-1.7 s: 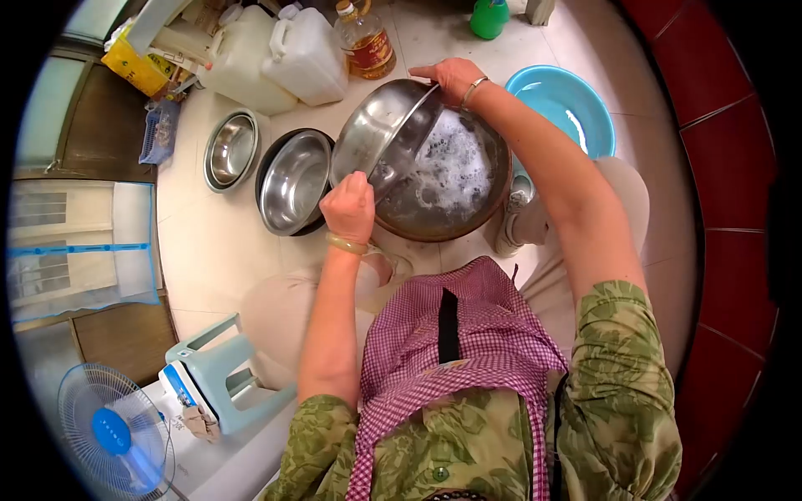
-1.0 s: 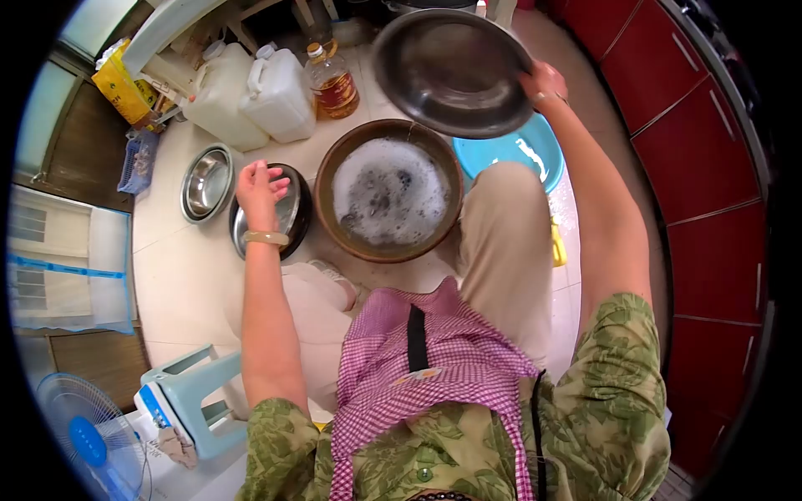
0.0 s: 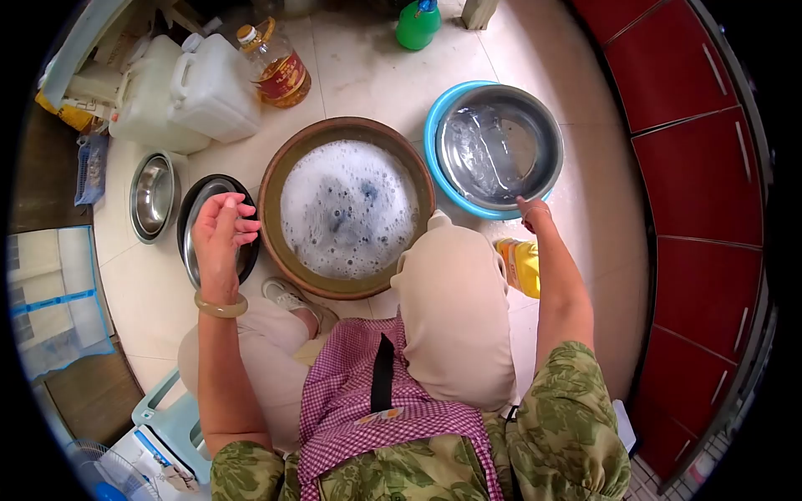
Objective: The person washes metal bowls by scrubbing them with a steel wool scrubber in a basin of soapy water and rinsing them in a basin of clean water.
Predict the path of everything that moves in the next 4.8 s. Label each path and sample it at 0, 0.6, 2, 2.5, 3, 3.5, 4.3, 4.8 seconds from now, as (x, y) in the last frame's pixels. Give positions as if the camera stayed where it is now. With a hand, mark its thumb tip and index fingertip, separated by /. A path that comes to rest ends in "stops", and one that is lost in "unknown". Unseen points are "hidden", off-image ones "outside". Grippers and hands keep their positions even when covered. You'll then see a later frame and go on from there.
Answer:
round stainless steel bowl: (499, 147) (497, 140) (481, 142) (494, 149) (533, 134) (123, 234) (213, 329) (210, 338)
left hand: (231, 198)/(241, 198) (244, 196)/(254, 199) (260, 198)/(270, 201) (278, 214)/(286, 219) (280, 211)/(289, 211) (137, 311)/(140, 291) (232, 347)/(239, 350) (219, 292)/(219, 289)
right hand: (517, 198)/(527, 207) (477, 181)/(487, 181) (451, 175)/(454, 184) (518, 139)/(520, 148) (572, 106)/(564, 110) (168, 306)/(155, 302) (268, 245)/(268, 238) (250, 274)/(248, 266)

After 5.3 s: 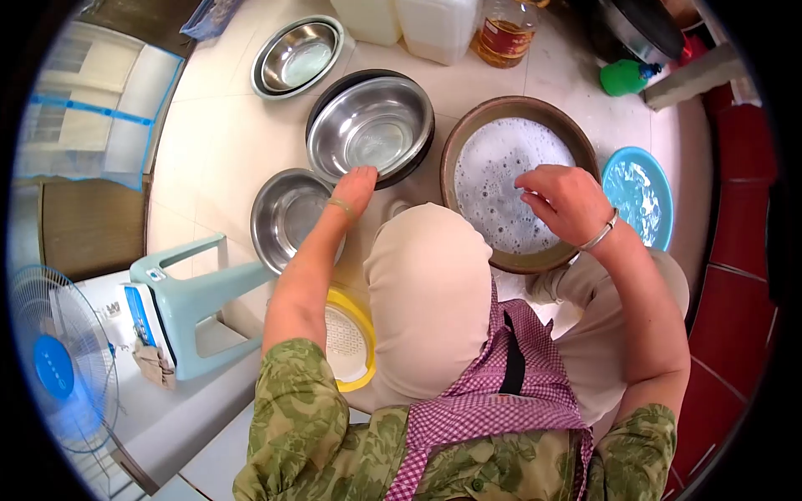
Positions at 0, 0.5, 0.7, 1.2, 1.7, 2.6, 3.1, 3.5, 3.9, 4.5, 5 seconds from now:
steel bowl with side handles: (368, 129) (365, 122) (371, 119) (308, 112) (416, 90) (502, 194) (509, 191) (512, 193) (509, 193) (514, 186) (509, 194)
wide stainless steel bowl: hidden (389, 132) (399, 130) (350, 118) (597, 158) (599, 293) (510, 257) (503, 252) (543, 254) (633, 309) (627, 304)
left hand: (366, 184)/(370, 178) (356, 153)/(359, 145) (351, 135)/(354, 128) (294, 79)/(298, 81) (449, 53)/(449, 56) (541, 175)/(533, 170) (558, 180)/(529, 176) (554, 178)/(525, 177) (554, 165)/(547, 172) (560, 173)/(549, 166) (557, 178)/(547, 177)
right hand: (533, 199)/(528, 191) (537, 198)/(536, 189) (537, 198)/(536, 189) (541, 187)/(539, 177) (548, 129)/(548, 96) (540, 195)/(541, 150) (549, 199)/(543, 167) (544, 205)/(540, 177) (550, 193)/(555, 185) (573, 195)/(571, 164) (555, 202)/(561, 184)

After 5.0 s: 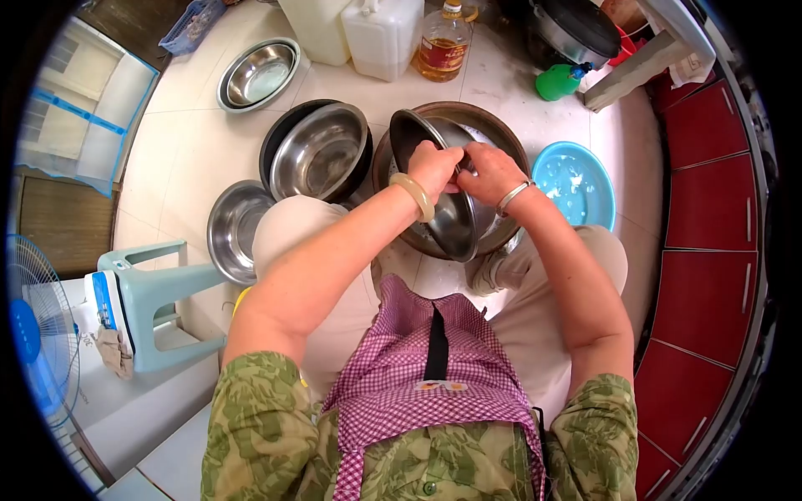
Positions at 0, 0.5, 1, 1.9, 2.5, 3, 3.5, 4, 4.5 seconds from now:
steel bowl with side handles: (434, 184) (431, 191) (424, 190) (380, 114) (271, 54) (328, 61) (413, 95) (452, 111) (446, 107)
wide stainless steel bowl: (459, 179) (455, 184) (456, 179) (528, 134) (441, 103) (329, 154) (310, 145) stops
left hand: (459, 152)/(454, 155) (461, 166)/(451, 167) (438, 169)/(442, 156) (315, 63)/(333, 66) (201, 82)/(214, 65) (259, 51)/(279, 45) (371, 50)/(389, 57) (431, 79)/(440, 94) (424, 62)/(446, 81)
right hand: (461, 174)/(469, 160) (452, 188)/(466, 170) (475, 169)/(482, 155) (598, 127)/(598, 127) (513, 113)/(513, 114) (353, 142)/(359, 146) (493, 207)/(495, 204) (472, 198)/(485, 194) (459, 197)/(464, 200)

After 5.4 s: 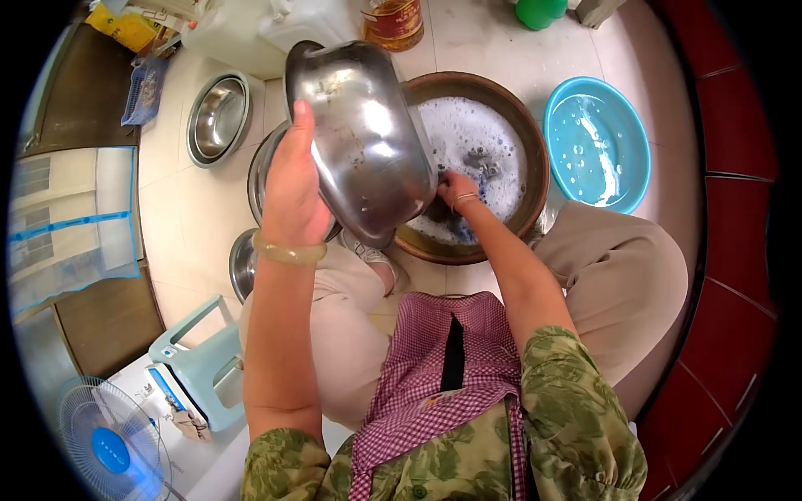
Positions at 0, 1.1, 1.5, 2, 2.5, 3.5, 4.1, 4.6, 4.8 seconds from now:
steel bowl with side handles: (363, 142) (437, 146) (441, 134) (450, 140) (442, 145) (469, 144) (457, 136) (451, 137) (460, 154)
steel wool scrubber: (441, 200) (452, 174) (419, 216) (409, 223) (401, 239) (437, 135) (411, 202) (407, 180) (418, 120)
left hand: (300, 103)/(351, 99) (394, 133)/(414, 142) (383, 170)/(410, 169) (371, 180)/(392, 177) (359, 192)/(392, 185) (396, 178)/(409, 180) (383, 175)/(404, 185) (377, 179)/(399, 188) (396, 187)/(409, 191)
right hand: (441, 183)/(446, 179) (447, 193)/(450, 147) (434, 225)/(410, 201) (426, 229)/(397, 214) (412, 241)/(391, 228) (439, 146)/(430, 120) (425, 198)/(401, 186) (422, 178)/(404, 168) (430, 128)/(426, 110)

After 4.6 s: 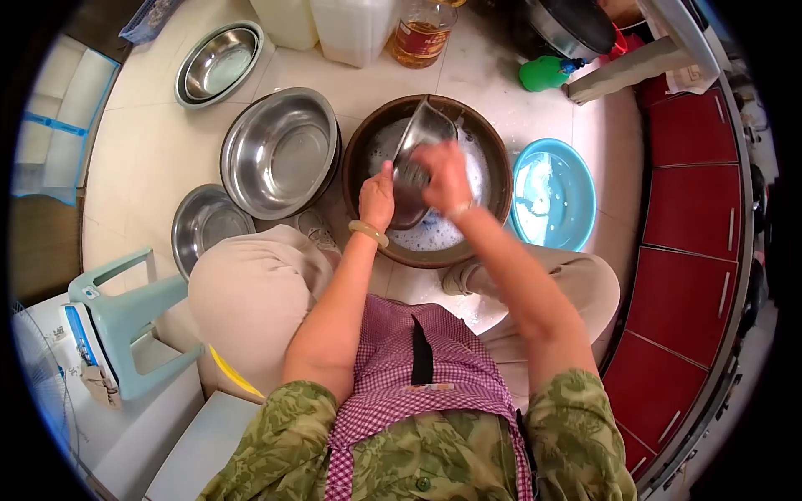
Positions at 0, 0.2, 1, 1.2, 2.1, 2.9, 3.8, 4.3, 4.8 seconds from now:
steel bowl with side handles: (421, 160) (424, 178) (391, 147) (400, 152) stops
steel wool scrubber: (415, 173) (437, 128) (469, 174) (469, 170) (617, 194) (524, 306) (538, 312) (559, 295) (655, 227)
left hand: (389, 163)/(396, 180) (405, 175)/(404, 186) (386, 175)/(358, 163) (464, 191)/(443, 157) (620, 200)/(619, 181) (526, 317)/(526, 291) (533, 322)/(539, 299) (560, 305)/(561, 281) (660, 227)/(654, 186)
right hand: (427, 175)/(417, 161) (444, 138)/(447, 123) (496, 166)/(476, 157) (497, 162)/(476, 150) (557, 314)/(572, 305) (558, 326)/(557, 320) (549, 314)/(542, 310) (573, 309)/(574, 302) (668, 230)/(648, 205)

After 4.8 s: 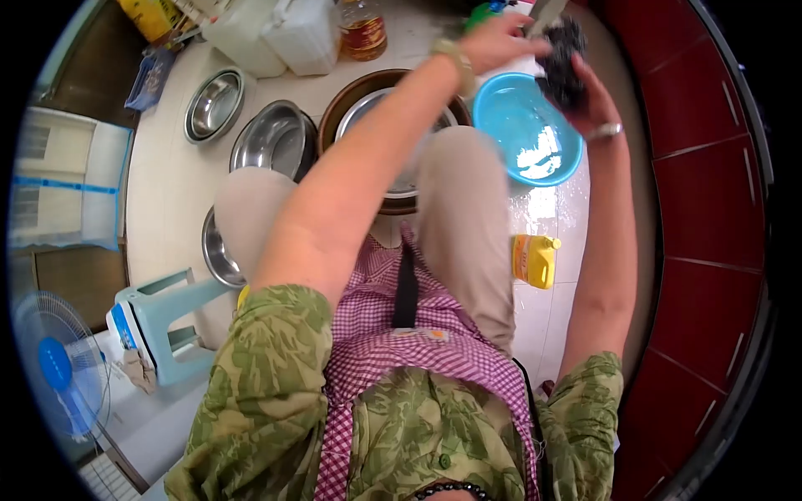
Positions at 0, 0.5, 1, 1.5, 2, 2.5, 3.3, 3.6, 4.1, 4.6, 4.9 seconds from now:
steel bowl with side handles: (393, 140) (403, 147) (409, 147) (412, 129) (408, 126) (407, 136) (409, 136) (409, 139) (403, 141) (409, 144) (413, 141)
steel wool scrubber: (561, 63) (429, 59) (478, 63) (418, 75) (347, 118) (343, 113) (350, 119) (362, 93) (342, 126) (366, 93) (356, 127)
left hand: (548, 51)/(535, 28) (432, 184)/(424, 174) (434, 142)/(430, 145) (369, 107)/(379, 118) (336, 110)/(358, 122) (331, 121)/(354, 133) (332, 117)/(349, 128) (335, 123)/(351, 135) (333, 134)/(351, 149) (341, 136)/(360, 148) (338, 107)/(359, 124)
right hand: (576, 57)/(549, 51) (432, 34)/(421, 52) (472, 46)/(481, 58) (412, 86)/(434, 73) (351, 128)/(345, 107) (351, 119)/(341, 103) (352, 122)/(347, 112) (365, 99)/(362, 89) (344, 127)/(337, 119) (368, 96)/(365, 90) (362, 131)/(352, 121)

